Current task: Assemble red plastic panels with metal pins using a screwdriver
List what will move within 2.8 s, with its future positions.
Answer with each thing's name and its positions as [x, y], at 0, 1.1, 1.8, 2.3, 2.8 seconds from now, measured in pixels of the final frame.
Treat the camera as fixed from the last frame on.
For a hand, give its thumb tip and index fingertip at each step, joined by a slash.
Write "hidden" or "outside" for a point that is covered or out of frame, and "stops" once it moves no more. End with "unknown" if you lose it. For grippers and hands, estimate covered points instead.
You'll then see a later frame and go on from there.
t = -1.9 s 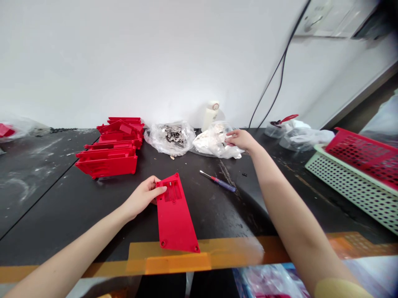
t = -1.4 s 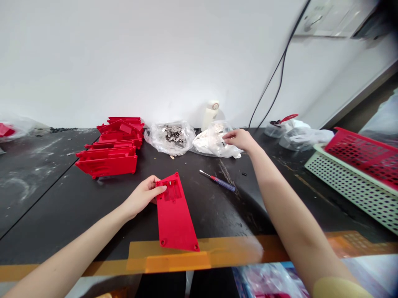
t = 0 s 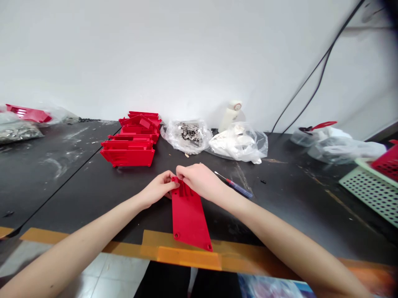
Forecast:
red plastic panel: [189, 215] [190, 213] [208, 223] [219, 234] [215, 231]
purple-handled screwdriver: [233, 185] [235, 184] [226, 154] [207, 179] [207, 183]
left hand: [182, 184]/[175, 182] [181, 182]/[171, 183] [189, 196]/[178, 197] [196, 207]/[183, 207] [197, 210]/[184, 208]
right hand: [183, 176]/[182, 180] [234, 187]/[241, 186] [235, 134]/[231, 142] [191, 171]/[207, 182] [197, 174]/[207, 185]

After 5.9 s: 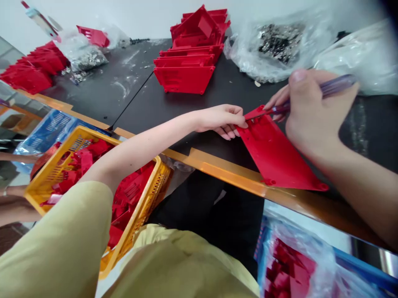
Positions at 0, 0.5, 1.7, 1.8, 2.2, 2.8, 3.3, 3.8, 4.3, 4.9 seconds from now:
purple-handled screwdriver: [292, 104] [293, 99] [292, 99] [293, 100] [292, 99] [287, 94] [288, 101] stops
left hand: [252, 129]/[237, 122] [248, 137]/[241, 137] [243, 142]/[238, 142] [244, 142]/[238, 142] [244, 142]/[237, 143] [244, 144]/[237, 143] [247, 142]/[233, 140] stops
right hand: [289, 71]/[272, 105] [292, 67]/[281, 106] [282, 72]/[278, 114] [281, 71]/[278, 114] [273, 75]/[277, 113] [267, 71]/[270, 110] [269, 78]/[273, 114] [271, 73]/[272, 113] [280, 75]/[272, 119] [282, 75]/[277, 118]

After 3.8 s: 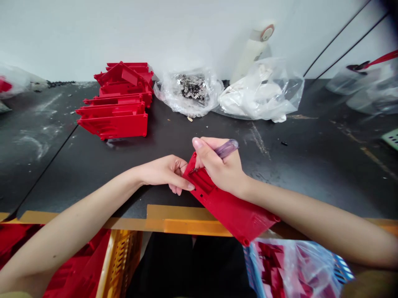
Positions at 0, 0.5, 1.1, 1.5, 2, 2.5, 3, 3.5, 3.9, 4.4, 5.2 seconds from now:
purple-handled screwdriver: [213, 157] [216, 161] [215, 162] [214, 166] [214, 162] [210, 164] [218, 159] [213, 159] [210, 156] [219, 147] [217, 148]
left hand: [199, 193]/[186, 188] [198, 192]/[186, 189] [197, 191]/[187, 188] [195, 190]/[185, 188] [198, 192]/[186, 188] [197, 191]/[186, 188] [197, 190]/[187, 187] [196, 190]/[184, 187] [197, 192]/[186, 188] [197, 190]/[193, 186] [199, 175]/[186, 178]
right hand: [191, 137]/[206, 165] [197, 144]/[208, 173] [199, 143]/[211, 173] [190, 149]/[205, 176] [194, 143]/[204, 173] [190, 144]/[208, 171] [197, 140]/[211, 169] [193, 143]/[210, 169] [188, 139]/[201, 166] [206, 119]/[212, 149] [199, 126]/[210, 158]

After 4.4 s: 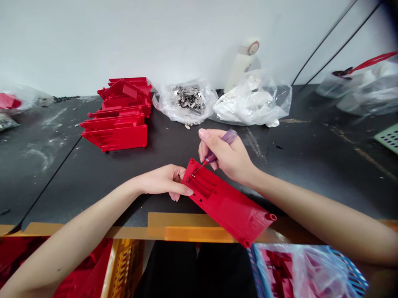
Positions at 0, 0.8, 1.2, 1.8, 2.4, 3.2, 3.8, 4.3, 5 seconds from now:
left hand: [196, 196]/[192, 192] [197, 181]/[185, 184] [197, 180]/[185, 184] [197, 180]/[185, 184] [199, 181]/[185, 184] [199, 176]/[185, 185] stops
right hand: [199, 130]/[207, 156] [194, 136]/[206, 164] [192, 138]/[206, 165] [193, 140]/[207, 166] [201, 122]/[210, 153] [190, 136]/[213, 153] [203, 138]/[220, 157] [201, 134]/[215, 151] [201, 130]/[211, 151]

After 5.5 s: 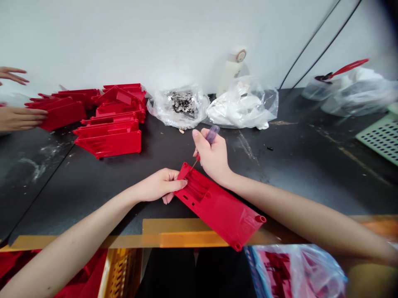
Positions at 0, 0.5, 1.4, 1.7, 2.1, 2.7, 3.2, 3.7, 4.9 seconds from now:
red plastic panel: [217, 207] [217, 207] [218, 209] [218, 210] [218, 209] [218, 210] [219, 209] [219, 208] [192, 157]
purple-handled screwdriver: [202, 151] [202, 154] [207, 148] [202, 159] [199, 166] [199, 168] [201, 152] [198, 161] [285, 152]
left hand: [193, 181]/[179, 191] [193, 182]/[178, 191] [192, 184]/[181, 189] [191, 188]/[180, 189] [191, 189]/[178, 188] [193, 187]/[180, 189] [193, 204]/[185, 193] [192, 199]/[185, 194] [179, 168]/[176, 168]
right hand: [193, 131]/[201, 150] [192, 135]/[201, 154] [183, 128]/[198, 152] [181, 141]/[194, 169] [178, 150]/[195, 173] [177, 152]/[195, 175] [185, 132]/[197, 155] [181, 147]/[195, 168] [268, 117]/[274, 147]

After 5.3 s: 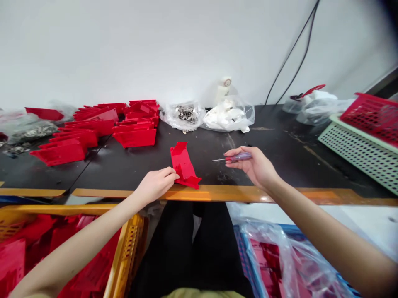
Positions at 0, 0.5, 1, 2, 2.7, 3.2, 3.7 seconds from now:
purple-handled screwdriver: [232, 158] [207, 168] [202, 176] [198, 173] [201, 177] [201, 178] [203, 171]
left hand: [173, 177]/[178, 180] [179, 186]/[178, 168] [183, 185]/[180, 163] [185, 186]/[181, 167] [182, 180]/[181, 165] [182, 179]/[181, 170] [174, 170]/[178, 164]
right hand: [239, 143]/[231, 155] [209, 165]/[205, 168] [203, 177]/[196, 177] [200, 174]/[194, 174] [196, 177]/[203, 187] [194, 175]/[206, 187] [199, 167]/[202, 178]

